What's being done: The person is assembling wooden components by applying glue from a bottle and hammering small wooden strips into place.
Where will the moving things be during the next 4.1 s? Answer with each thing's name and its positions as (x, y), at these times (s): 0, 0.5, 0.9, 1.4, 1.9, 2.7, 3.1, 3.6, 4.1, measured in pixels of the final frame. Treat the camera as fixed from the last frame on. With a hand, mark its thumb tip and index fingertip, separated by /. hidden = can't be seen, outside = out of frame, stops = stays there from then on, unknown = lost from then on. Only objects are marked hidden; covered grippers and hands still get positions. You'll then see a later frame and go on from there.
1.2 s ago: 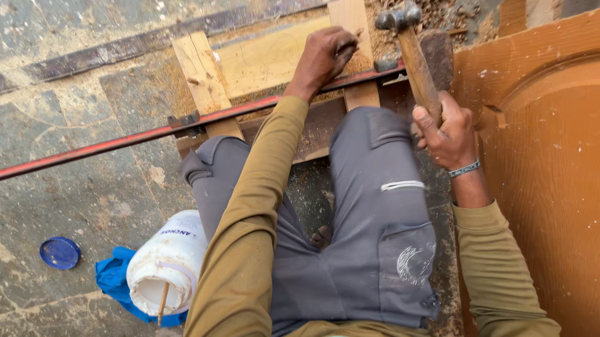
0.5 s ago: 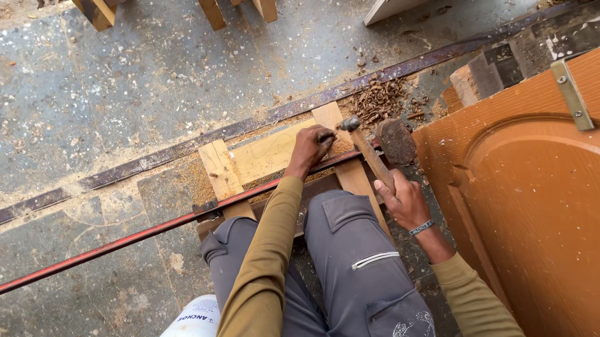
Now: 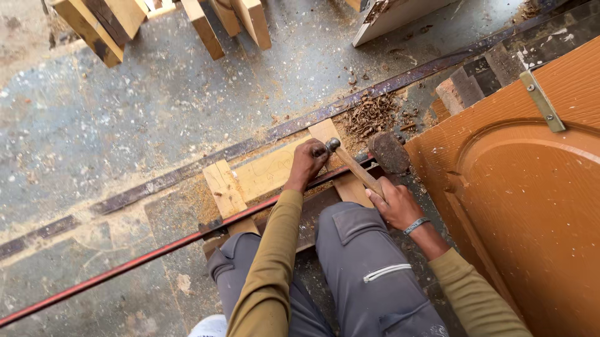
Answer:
ball-peen hammer with wooden handle: (356, 169) (363, 160) (361, 180) (358, 177) (405, 168) (360, 166) (350, 165) (353, 157) (353, 157)
left hand: (328, 152)/(328, 149) (324, 149)/(329, 146) (307, 133)/(296, 150) (302, 134)/(295, 148) (303, 130)/(298, 150) (302, 133)/(296, 152) (303, 133)/(297, 153) (305, 132)/(297, 150) (301, 134)/(295, 153)
right hand: (368, 191)/(379, 191) (378, 190)/(385, 193) (362, 205)/(366, 214) (361, 201)/(365, 194) (379, 198)/(384, 192) (362, 192)/(373, 197) (349, 187)/(359, 190) (353, 178)/(365, 185) (350, 181)/(364, 185)

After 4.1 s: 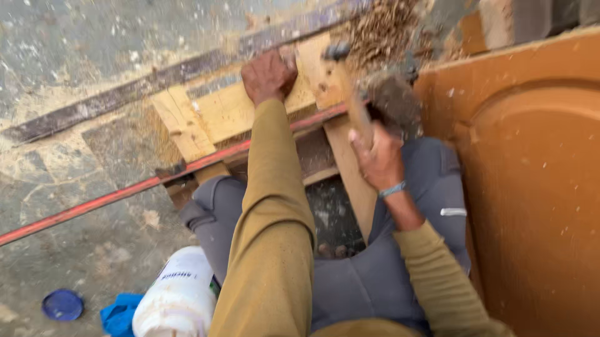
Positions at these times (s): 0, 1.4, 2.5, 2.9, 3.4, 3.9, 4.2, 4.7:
ball-peen hammer with wooden handle: (353, 98) (457, 180) hidden hidden hidden hidden hidden hidden
left hand: (285, 50)/(277, 77) (290, 38)/(276, 62) (312, 89)/(293, 75) (313, 88)/(295, 74) (309, 87)/(292, 73) stops
right hand: (346, 131)/(361, 134) (447, 204)/(467, 194) (443, 48)/(417, 37) (399, 5)/(389, 28) (450, 81)/(439, 101) (434, 75)/(424, 60) (412, 19)/(391, 25) (423, 78)/(424, 67)

